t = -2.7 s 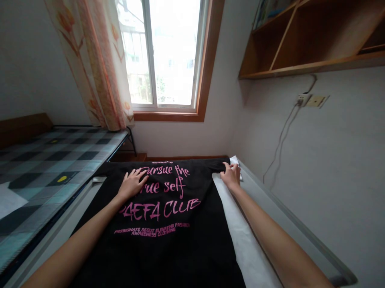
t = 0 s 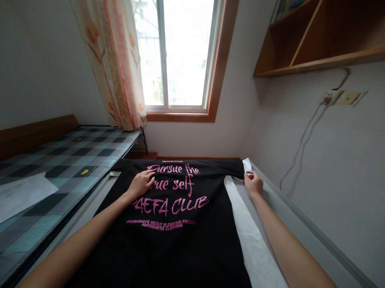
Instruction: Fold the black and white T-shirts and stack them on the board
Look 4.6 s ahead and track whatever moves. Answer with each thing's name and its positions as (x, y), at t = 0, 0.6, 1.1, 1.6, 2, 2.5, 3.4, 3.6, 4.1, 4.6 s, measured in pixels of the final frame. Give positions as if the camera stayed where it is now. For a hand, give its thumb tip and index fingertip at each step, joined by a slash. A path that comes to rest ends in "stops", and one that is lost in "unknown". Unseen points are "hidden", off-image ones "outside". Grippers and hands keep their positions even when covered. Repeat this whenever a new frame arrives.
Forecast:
black T-shirt with pink lettering: (170, 211) (164, 217) (161, 231) (173, 227) (173, 234) (174, 243) (177, 215) (176, 214) (177, 215) (179, 228)
white T-shirt: (250, 232) (250, 232) (250, 232) (250, 232) (250, 232) (250, 232) (250, 232) (250, 232) (250, 232) (248, 208)
left hand: (154, 178)/(155, 174) (116, 195)/(110, 187) (103, 230)/(109, 209) (89, 257)/(106, 227) (64, 281)/(91, 245) (72, 275)/(89, 249) (162, 175)/(157, 172) (162, 171)/(157, 169) (163, 172)/(158, 165) unknown
right hand: (246, 174)/(245, 173) (219, 207)/(230, 214) (224, 225)/(223, 223) (260, 255)/(256, 250) (271, 251)/(266, 243) (274, 274)/(269, 253) (201, 180)/(205, 174) (202, 179)/(205, 172) (202, 180)/(206, 171) (206, 191)/(209, 180)

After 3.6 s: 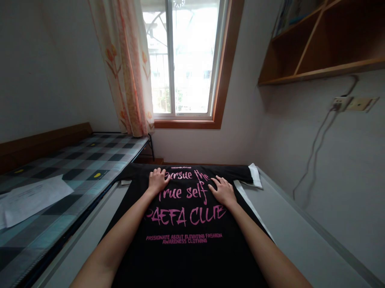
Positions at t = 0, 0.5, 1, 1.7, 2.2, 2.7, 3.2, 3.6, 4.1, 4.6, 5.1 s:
black T-shirt with pink lettering: (184, 220) (185, 221) (187, 235) (187, 239) (188, 219) (188, 220) (187, 225) (180, 224) (180, 226) (177, 221) (179, 221)
white T-shirt: (245, 198) (245, 198) (252, 205) (255, 209) (252, 201) (249, 198) (250, 199) (250, 208) (253, 222) (252, 230) (243, 250)
right hand: (209, 185)/(212, 178) (210, 186)/(213, 177) (213, 196)/(216, 186) (214, 194)/(217, 190) (215, 180)/(215, 176) (215, 179)/(215, 174) (216, 181)/(216, 176) (219, 193)/(220, 185) (230, 183)/(229, 176) (238, 191)/(234, 183) (242, 216)/(245, 207)

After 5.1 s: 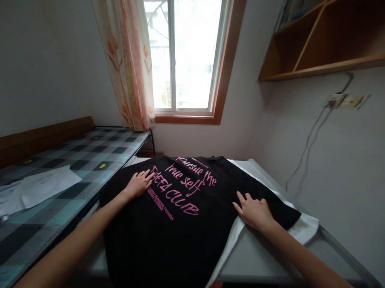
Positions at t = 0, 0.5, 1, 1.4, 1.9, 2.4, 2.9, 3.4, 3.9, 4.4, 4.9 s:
black T-shirt with pink lettering: (179, 204) (181, 205) (183, 200) (181, 208) (182, 220) (183, 204) (192, 194) (189, 196) (188, 184) stops
white T-shirt: (236, 232) (239, 223) (235, 218) (234, 243) outside (207, 259) (210, 223) (196, 231) (192, 205) (191, 208) (191, 210)
right hand: (235, 200)/(238, 193) (227, 181)/(225, 174) (231, 181)/(230, 174) (238, 196)/(236, 187) (248, 233)/(247, 216) (227, 203)/(228, 191) (228, 186)/(230, 178) (221, 193)/(225, 183) (211, 177)/(215, 171) (214, 180)/(217, 172) (216, 183)/(218, 175)

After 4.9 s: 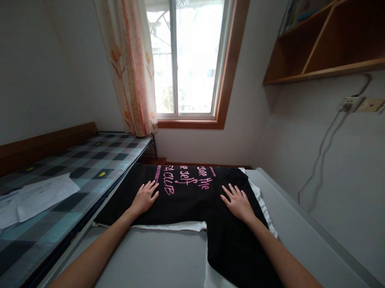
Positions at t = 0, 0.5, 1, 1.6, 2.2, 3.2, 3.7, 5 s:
white T-shirt: (194, 226) (194, 226) (192, 220) stops
left hand: (158, 192)/(159, 185) (158, 191)/(156, 181) (157, 187)/(156, 178) (163, 179)/(162, 172) (164, 181)/(163, 175) stops
right hand: (221, 196)/(223, 187) (222, 197)/(223, 188) (220, 192)/(222, 185) (227, 189)/(227, 181) stops

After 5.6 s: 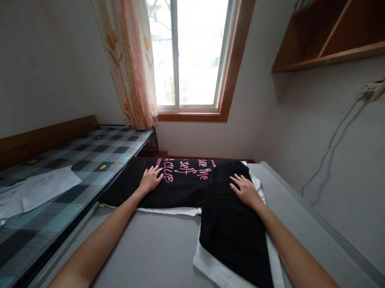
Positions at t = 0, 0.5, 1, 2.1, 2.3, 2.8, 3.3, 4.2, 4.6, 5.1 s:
black T-shirt with pink lettering: (194, 187) (194, 187) (194, 187) (194, 187) (194, 187) (194, 187) (194, 181) (181, 182) (180, 180) (177, 181)

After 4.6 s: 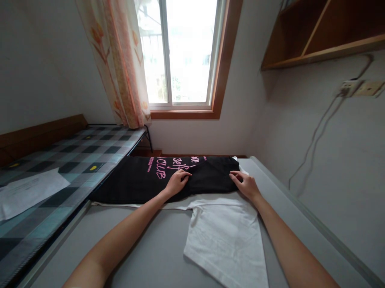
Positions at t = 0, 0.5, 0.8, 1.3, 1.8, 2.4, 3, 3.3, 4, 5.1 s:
left hand: (188, 177)/(193, 175) (192, 180)/(193, 176) (195, 188)/(196, 184) (191, 181)/(190, 178) (182, 177)/(185, 173) (184, 176)/(185, 176) (194, 181)/(196, 178) (200, 193)/(203, 182) (200, 194)/(205, 182) (169, 175)/(167, 165)
right hand: (231, 175)/(229, 173) (222, 174)/(223, 172) (212, 166)/(213, 166) (205, 165)/(206, 164) (203, 163)/(204, 160) (198, 198)/(194, 196) (212, 179)/(210, 178) (231, 175)/(230, 176) (231, 177)/(228, 174) (218, 181)/(220, 172)

